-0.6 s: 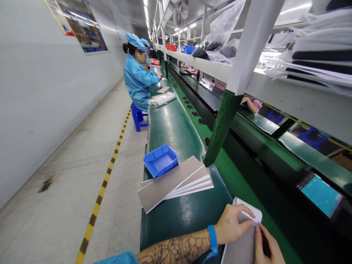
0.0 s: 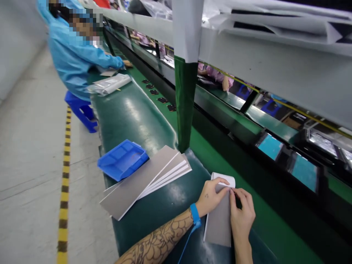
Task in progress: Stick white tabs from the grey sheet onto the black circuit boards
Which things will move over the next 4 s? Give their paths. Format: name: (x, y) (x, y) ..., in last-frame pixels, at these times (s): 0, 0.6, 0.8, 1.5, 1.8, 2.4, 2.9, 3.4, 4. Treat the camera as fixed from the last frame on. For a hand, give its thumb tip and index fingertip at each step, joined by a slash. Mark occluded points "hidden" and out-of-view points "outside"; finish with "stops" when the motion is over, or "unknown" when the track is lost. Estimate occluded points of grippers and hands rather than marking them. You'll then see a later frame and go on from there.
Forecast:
folded grey sheet of white tabs: (219, 213) (219, 211) (219, 208) (223, 207) (225, 208) (226, 208) (222, 206) (225, 209) (210, 204)
left hand: (228, 188)/(229, 185) (227, 188)/(228, 185) (226, 187)/(227, 184) (226, 188)/(225, 181) (229, 191)/(227, 182) (231, 192)/(228, 185) (225, 188)/(226, 183) (229, 194)/(227, 181) (217, 187)/(216, 181)
right hand: (233, 193)/(231, 191) (234, 193)/(233, 192) (238, 192)/(236, 192) (240, 191)/(244, 188) (243, 192)/(247, 188) (245, 193)/(258, 184) (240, 193)/(252, 185) (233, 197)/(238, 182) (243, 190)/(243, 185)

